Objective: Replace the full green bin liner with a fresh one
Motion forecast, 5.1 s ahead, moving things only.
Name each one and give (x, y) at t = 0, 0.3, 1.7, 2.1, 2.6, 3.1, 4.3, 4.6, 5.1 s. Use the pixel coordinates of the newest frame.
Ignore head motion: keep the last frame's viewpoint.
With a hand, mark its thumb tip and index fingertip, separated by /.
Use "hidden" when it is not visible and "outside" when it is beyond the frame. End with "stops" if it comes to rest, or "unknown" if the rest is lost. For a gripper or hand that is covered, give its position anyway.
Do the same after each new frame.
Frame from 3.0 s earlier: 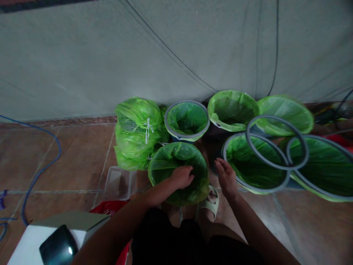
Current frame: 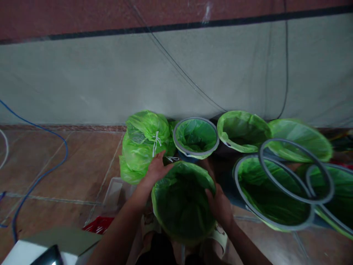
left hand: (173, 165)/(166, 151) (175, 158)/(175, 161) (176, 164)/(181, 162) (169, 175)/(174, 176) (180, 161)/(180, 159) (179, 166)/(181, 157) (170, 155)/(168, 153) (178, 157)/(177, 164) (175, 170)/(176, 163)
right hand: (209, 187)/(213, 180) (196, 159)/(193, 163) (194, 158)/(193, 162) (203, 172)/(199, 164) (187, 176)/(186, 171) (186, 184)/(186, 184) (213, 176)/(216, 170) (197, 160)/(196, 166) (198, 169)/(197, 166)

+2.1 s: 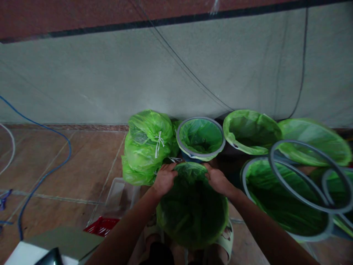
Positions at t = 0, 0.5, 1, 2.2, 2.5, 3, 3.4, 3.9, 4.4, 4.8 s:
bin with green liner: (192, 205) (192, 205) (192, 204) (191, 201) (193, 202) (193, 203) (191, 202) (193, 200) (196, 195) (196, 202)
left hand: (173, 177)/(178, 178) (184, 163)/(184, 161) (183, 168)/(184, 158) (174, 157)/(172, 154) (182, 158)/(181, 165) (178, 172)/(180, 165) (187, 159)/(184, 161) (183, 169)/(181, 153) (179, 162)/(176, 156) (171, 174)/(175, 168)
right hand: (208, 175)/(204, 166) (192, 178)/(190, 173) (190, 187)/(190, 187) (220, 180)/(223, 173) (202, 162)/(201, 168) (203, 171)/(201, 168) (200, 167)/(201, 159) (207, 172)/(209, 174) (219, 165)/(220, 162) (205, 171)/(203, 167)

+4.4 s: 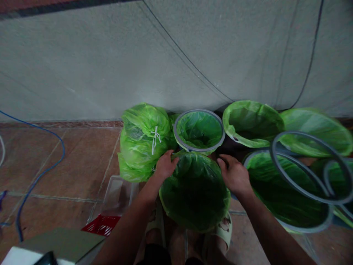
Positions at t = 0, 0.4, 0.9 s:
left hand: (177, 158)/(173, 152) (169, 171)/(173, 165) (173, 158)/(172, 153)
right hand: (218, 160)/(219, 157) (204, 166)/(201, 162) (202, 156)/(200, 156)

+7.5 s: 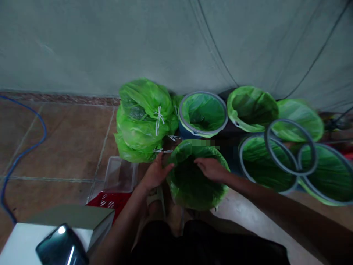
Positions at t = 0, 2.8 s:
grey plastic bin ring: (291, 147) (198, 171)
right hand: (199, 166)/(195, 165) (221, 183)/(223, 185)

